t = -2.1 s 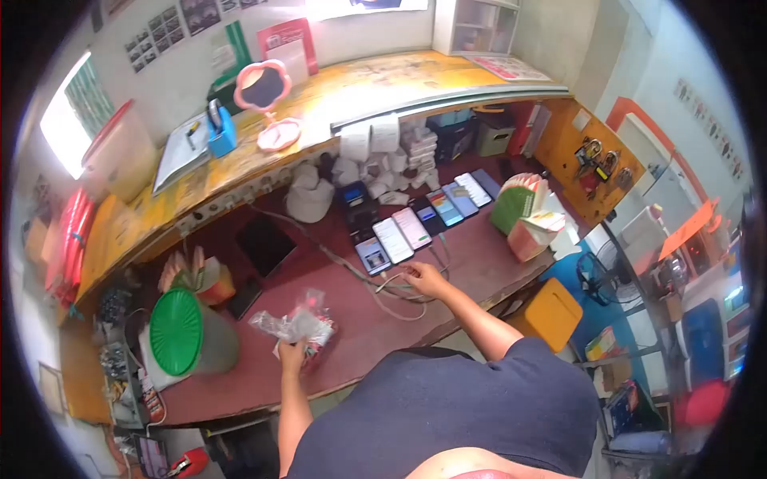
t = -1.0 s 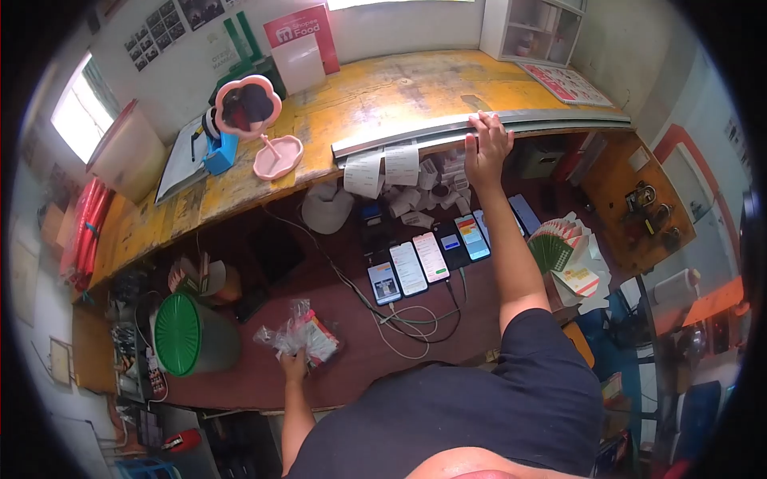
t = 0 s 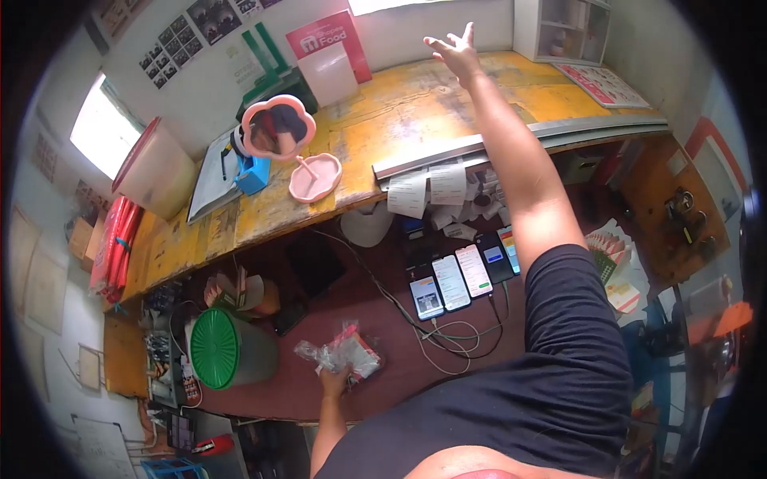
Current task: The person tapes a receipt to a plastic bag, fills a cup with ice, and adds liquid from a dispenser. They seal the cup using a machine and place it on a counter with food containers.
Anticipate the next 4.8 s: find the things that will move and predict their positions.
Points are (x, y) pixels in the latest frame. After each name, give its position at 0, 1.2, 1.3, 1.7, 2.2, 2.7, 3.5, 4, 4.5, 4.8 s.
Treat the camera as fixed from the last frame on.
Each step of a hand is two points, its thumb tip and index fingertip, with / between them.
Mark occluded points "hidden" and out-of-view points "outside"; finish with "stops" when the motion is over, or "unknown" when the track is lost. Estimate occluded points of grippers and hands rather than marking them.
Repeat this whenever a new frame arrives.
clear plastic bag with food box: (348, 356) (339, 355) (327, 365) (313, 362) (313, 362) (313, 362) (313, 362) (320, 356) (324, 361) (318, 386)
white paper receipt: hidden (348, 357) (335, 368) (212, 441) outside (203, 475) (369, 403) (360, 371) (358, 365) (359, 386)
left hand: (350, 364)/(341, 356) (351, 367)/(323, 362) (336, 370)/(310, 374) (210, 436)/(212, 425) (187, 478)/(187, 470) (193, 471)/(193, 465) (365, 394)/(372, 380) (357, 369)/(342, 346) (358, 374)/(336, 344) (324, 372)/(333, 361)
right hand: (426, 39)/(475, 27) (419, 63)/(416, 51) (326, 143)/(330, 125) (236, 445)/(228, 448) (211, 441)/(211, 435) (224, 436)/(226, 432) (360, 364)/(363, 367) (343, 368)/(348, 363) (369, 349)/(378, 330) (342, 374)/(332, 360)

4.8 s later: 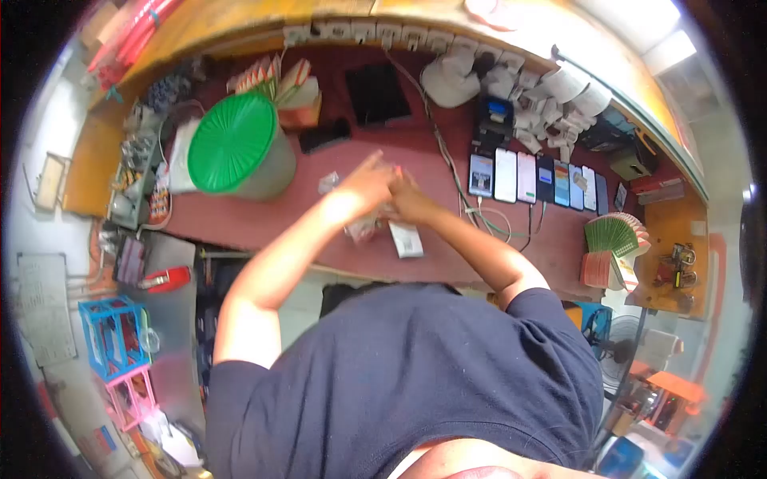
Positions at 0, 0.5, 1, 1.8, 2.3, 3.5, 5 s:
clear plastic bag with food box: (368, 213) (598, 44) hidden hidden hidden hidden hidden
white paper receipt: (404, 231) (613, 75) hidden hidden hidden hidden hidden
left hand: (375, 200)/(390, 191) (278, 207)/(249, 177) (250, 283)/(223, 274) outside outside/(458, 478) outside outside
right hand: (385, 213)/(379, 193) (555, 35)/(547, 30) (281, 135)/(275, 137) (308, 438)/(307, 436) outside/(389, 475) outside unknown

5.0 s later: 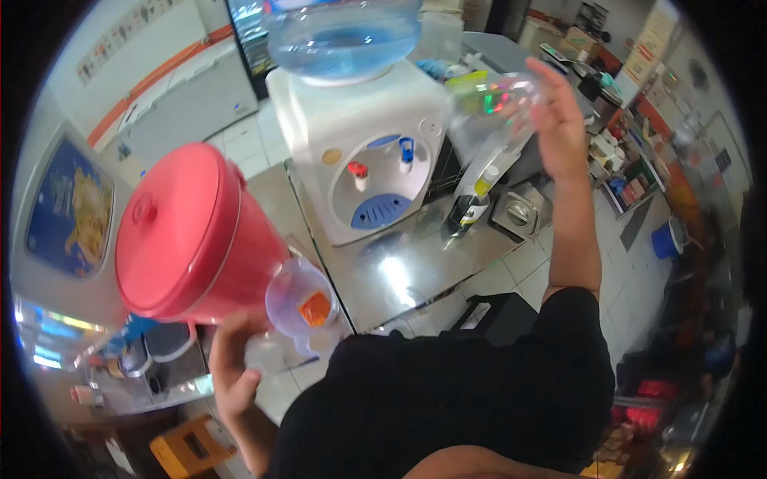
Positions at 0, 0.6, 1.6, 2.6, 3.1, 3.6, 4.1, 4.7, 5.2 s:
clear plastic drinking cup: (489, 110) (427, 248) (471, 303) (307, 357) (243, 375) (149, 392) (161, 369) (166, 357) (160, 359)
clear plastic drinking cup: (503, 105) (441, 240) (473, 293) (557, 115) hidden hidden hidden hidden hidden
round red ice bucket lid: (165, 228) (165, 228) (165, 228) (165, 228) (165, 228) (150, 235) (123, 162) (123, 177) (123, 177)
metal ice scoop: hidden hidden hidden hidden hidden hidden (174, 265) (218, 248) (212, 240)
left hand: (265, 373)/(243, 307) (410, 303)/(371, 223) (434, 309)/(437, 306) (284, 332)/(283, 329) (243, 404)/(240, 343) (156, 405)/(147, 374) (167, 388)/(160, 353) (171, 374)/(163, 345) (161, 368)/(165, 354)
right hand: (527, 107)/(527, 70) (468, 248)/(456, 186) (480, 275)/(468, 264) (553, 108)/(565, 102) (257, 125)/(250, 81) (138, 202)/(134, 196) (139, 159)/(137, 145) (243, 260)/(256, 256) (236, 245)/(249, 248)

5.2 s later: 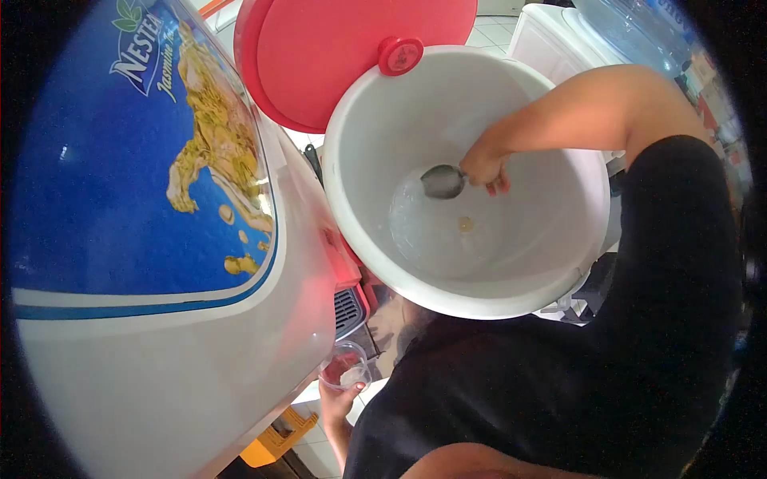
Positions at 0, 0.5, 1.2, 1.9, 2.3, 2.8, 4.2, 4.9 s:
clear plastic drinking cup: (345, 366) (343, 372) (379, 355) (394, 357) (402, 349) (423, 340) (373, 401) (387, 378)
metal ice scoop: (446, 182) (419, 220) (499, 266) (463, 267) (466, 252) (526, 379) (509, 293) (465, 256)
left hand: (363, 383)/(344, 356) (367, 385)/(340, 360) (405, 379)/(361, 331) (427, 386)/(366, 328) (442, 379)/(366, 310) (461, 374)/(384, 300) (406, 435)/(348, 361) (430, 410)/(357, 338)
right hand: (470, 191)/(479, 195) (451, 215)/(447, 209) (536, 265)/(538, 249) (511, 259)/(515, 263) (523, 233)/(514, 244) (617, 213)/(623, 184) (556, 286)/(561, 266) (515, 239)/(519, 251)

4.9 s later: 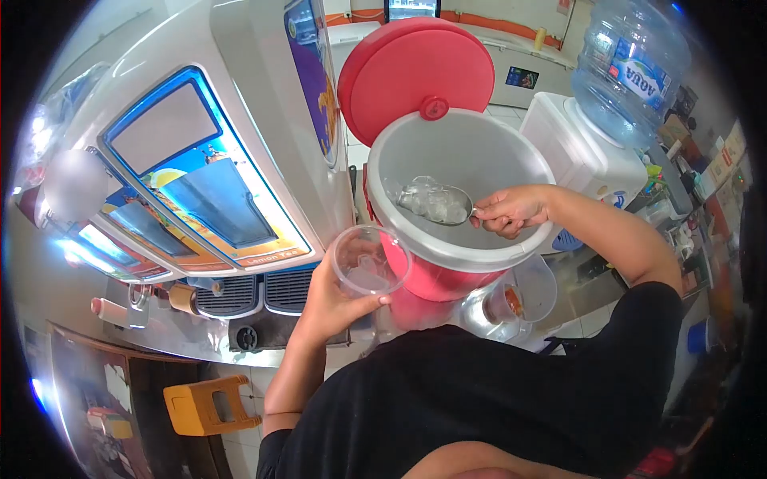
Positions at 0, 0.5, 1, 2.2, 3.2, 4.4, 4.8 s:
clear plastic drinking cup: (369, 262) (437, 176) (438, 164) (355, 313) (270, 459) (118, 393) (114, 346)
round red ice bucket lid: (415, 72) (415, 72) (415, 72) (412, 74) (453, 183) (193, 296) (193, 296)
metal ice scoop: (440, 204) (479, 151) (493, 144) (452, 248) hidden hidden hidden
small clear measuring cup: hidden hidden (202, 283) (202, 283) (202, 283) hidden (180, 278)
left hand: (392, 301)/(360, 231) (456, 212)/(419, 143) (465, 191)/(421, 136) (388, 350)/(343, 279) (302, 476)/(250, 441) (127, 398)/(114, 384) (120, 355)/(112, 335)
right hand: (476, 213)/(481, 229) (534, 139)/(539, 159) (541, 135)/(552, 153) (420, 119)/(428, 90) (450, 131)/(444, 108) (176, 268)/(182, 256) (187, 269)/(190, 263)

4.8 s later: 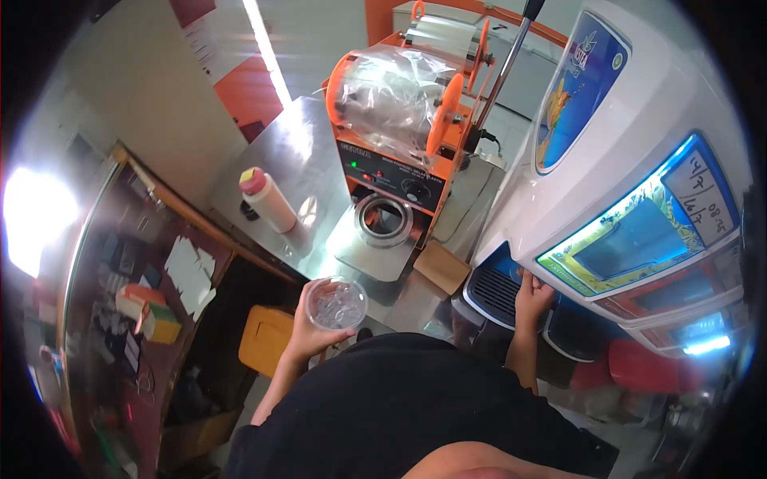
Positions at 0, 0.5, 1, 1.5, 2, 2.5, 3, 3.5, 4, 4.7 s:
clear plastic drinking cup: (336, 305) (319, 242) (278, 233) (280, 241) (298, 246) (366, 268) (431, 299) (484, 277) (494, 272) (500, 274)
left hand: (356, 334)/(329, 278) (318, 276)/(329, 218) (276, 265)/(289, 209) (278, 271)/(291, 217) (299, 277)/(312, 219) (363, 299)/(374, 236) (433, 331)/(438, 270) (486, 302)/(483, 254) (498, 298)/(488, 251) (503, 298)/(497, 254)

